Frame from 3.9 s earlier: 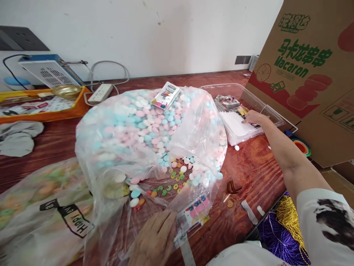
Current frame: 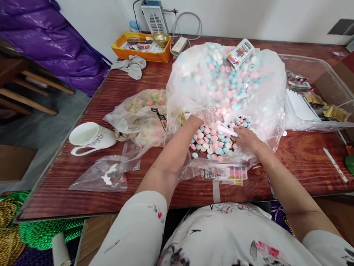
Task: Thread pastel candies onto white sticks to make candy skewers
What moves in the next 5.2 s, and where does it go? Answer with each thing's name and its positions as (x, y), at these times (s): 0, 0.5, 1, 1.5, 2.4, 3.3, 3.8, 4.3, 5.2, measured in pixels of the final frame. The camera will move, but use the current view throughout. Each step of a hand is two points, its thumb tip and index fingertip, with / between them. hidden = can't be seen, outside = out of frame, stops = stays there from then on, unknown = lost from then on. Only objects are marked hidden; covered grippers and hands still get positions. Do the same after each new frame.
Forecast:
bunch of white sticks: (227, 130) (204, 155) (226, 162) (216, 210) (245, 157) (249, 160) (272, 163) (271, 171) (260, 168)
large clear bag of pastel candies: (226, 103) (232, 111) stops
clear packet with colorful label: (222, 174) (223, 176) (223, 179) (234, 179) (234, 190) stops
right hand: (231, 136)/(232, 135) (216, 159)/(207, 159) (236, 167)/(220, 159) (230, 202)/(226, 201) (248, 162)/(244, 164) (244, 167)/(234, 165) (257, 165)/(249, 165) (257, 170)/(249, 169) (245, 170)/(242, 171)

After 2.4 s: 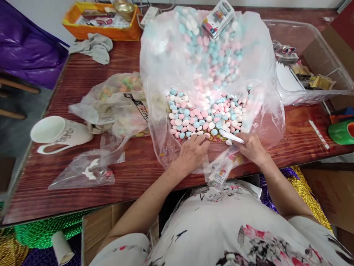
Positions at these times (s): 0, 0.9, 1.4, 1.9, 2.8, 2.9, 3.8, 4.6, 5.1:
bunch of white sticks: (232, 137) (234, 137) (256, 137) (256, 146) (245, 145) (246, 145) (224, 149) (241, 164) (237, 160)
white skewer stick: hidden hidden hidden hidden (223, 140) (223, 140) (210, 148) (212, 153) (216, 157)
pink and white candy: hidden hidden hidden hidden (202, 137) (203, 139) (197, 139) (201, 141) (206, 148)
left hand: (204, 147)/(205, 147) (207, 137)/(207, 138) (219, 142)/(222, 139) (190, 136)/(192, 133) (201, 141)/(204, 141) (201, 141)/(203, 141) (202, 143)/(197, 135) (202, 145)/(202, 141) (209, 152)/(209, 143)
right hand: (235, 141)/(232, 143) (228, 145)/(220, 145) (242, 142)/(235, 143) (242, 146)/(235, 148) (232, 148)/(229, 150) (231, 149)/(230, 152) (223, 157)/(217, 158) (219, 163)/(212, 159) (220, 163)/(216, 164)

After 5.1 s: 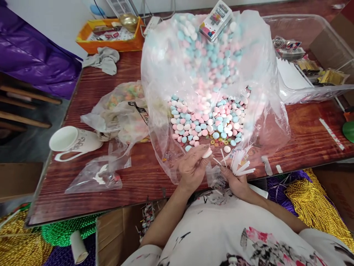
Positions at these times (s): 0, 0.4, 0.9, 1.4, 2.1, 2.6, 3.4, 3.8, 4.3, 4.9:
bunch of white sticks: (240, 164) (252, 162) (236, 158) (228, 166) (224, 163) (243, 152) (274, 150) (271, 150) (263, 155) (224, 156)
white skewer stick: (218, 162) (224, 147) (218, 150) (210, 153) (208, 155) (219, 146) (252, 141) (251, 141) (240, 146) (211, 151)
pink and white candy: (207, 153) (230, 155) (229, 157) (221, 160) (213, 159) (229, 153) (257, 145) (256, 147) (246, 151) (218, 155)
yellow cereal ring: hidden hidden hidden (198, 144) (199, 145) (222, 143) (252, 141) (251, 142) (241, 147) (213, 152)
blue and white candy: hidden hidden hidden hidden hidden hidden hidden hidden (215, 139) (196, 142)
left hand: (210, 157)/(209, 148) (221, 159)/(227, 149) (214, 145)/(215, 142) (199, 146)/(194, 141) (199, 154)/(205, 149) (224, 163)/(232, 154) (231, 145)/(234, 148) (232, 150)/(234, 151) (217, 142)/(218, 137) (200, 146)/(196, 137)
right hand: (222, 168)/(219, 168) (232, 161)/(230, 164) (234, 165)/(229, 166) (229, 168)/(223, 171) (217, 168)/(214, 172) (230, 158)/(227, 160) (258, 151)/(254, 153) (256, 153)/(251, 148) (245, 158)/(241, 154) (225, 163)/(217, 164)

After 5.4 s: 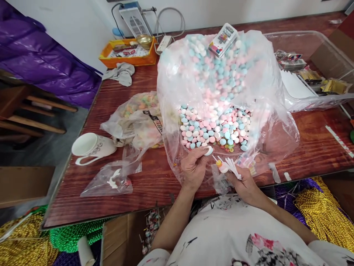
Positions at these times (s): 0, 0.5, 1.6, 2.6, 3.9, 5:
bunch of white sticks: (233, 168) (240, 171) (254, 157) (243, 168) (246, 167) hidden
white skewer stick: (218, 162) (220, 166) (239, 150) (225, 159) (224, 163) hidden
pink and white candy: (223, 167) (223, 169) (248, 157) (235, 166) (229, 167) hidden
yellow cereal ring: (219, 163) (219, 164) (245, 154) (232, 164) (225, 164) hidden
blue and white candy: (209, 151) (210, 156) (241, 152) (227, 161) (221, 161) hidden
left hand: (210, 155)/(208, 150) (213, 163)/(213, 155) (225, 152)/(229, 154) (217, 156)/(215, 153) (214, 155)/(214, 151) (201, 157)/(200, 158)
right hand: (229, 174)/(228, 181) (225, 173)/(224, 180) (254, 164)/(250, 168) (243, 174)/(236, 176) (231, 173)/(230, 178) unknown

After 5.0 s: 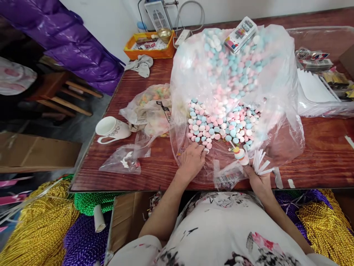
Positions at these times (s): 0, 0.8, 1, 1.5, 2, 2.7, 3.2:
pink and white candy: hidden hidden hidden (213, 155) (215, 144) (215, 146) (214, 148)
left hand: (204, 151)/(203, 151) (209, 149)/(211, 143) (208, 154)/(212, 152) (209, 159)/(215, 154) (211, 146)/(215, 149) (215, 148)/(220, 147) (214, 151)/(219, 146)

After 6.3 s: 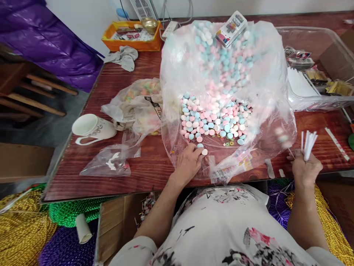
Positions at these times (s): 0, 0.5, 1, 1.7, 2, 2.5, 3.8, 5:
bunch of white sticks: (308, 145) (294, 167) (246, 178) (239, 179) (233, 182) (231, 185) (229, 174) (263, 157)
white skewer stick: hidden hidden (234, 158) (218, 161) (219, 165) (219, 168) (217, 160) (251, 152)
blue and white candy: (279, 132) (272, 133) stops
blue and white candy: (200, 146) (200, 148) (206, 155) (207, 158) (208, 163) (210, 163) (210, 152) (247, 147)
left hand: (202, 155)/(204, 153) (199, 146)/(197, 149) (203, 160)/(209, 155) (204, 156)/(207, 154) (207, 157)/(210, 158) (208, 160)/(211, 160) (212, 159)/(213, 149) (230, 144)/(230, 146)
right hand: (298, 152)/(295, 152) (265, 156)/(258, 152) (238, 168)/(234, 160) (231, 175)/(224, 165) (231, 177)/(224, 166) (227, 181)/(221, 169) (225, 173)/(217, 165) (255, 161)/(252, 162)

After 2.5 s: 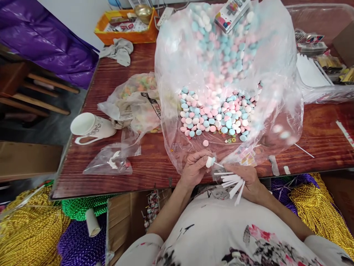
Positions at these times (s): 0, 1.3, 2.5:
bunch of white sticks: (233, 184) (231, 172) (267, 153)
white skewer stick: (220, 166) (219, 158) (254, 148)
blue and white candy: (210, 162) (211, 149) (251, 144)
left hand: (209, 159)/(212, 158) (213, 157)/(214, 146) (232, 140)/(232, 142)
right hand: (229, 179)/(222, 167) (227, 171)/(218, 164) (259, 158)/(256, 159)

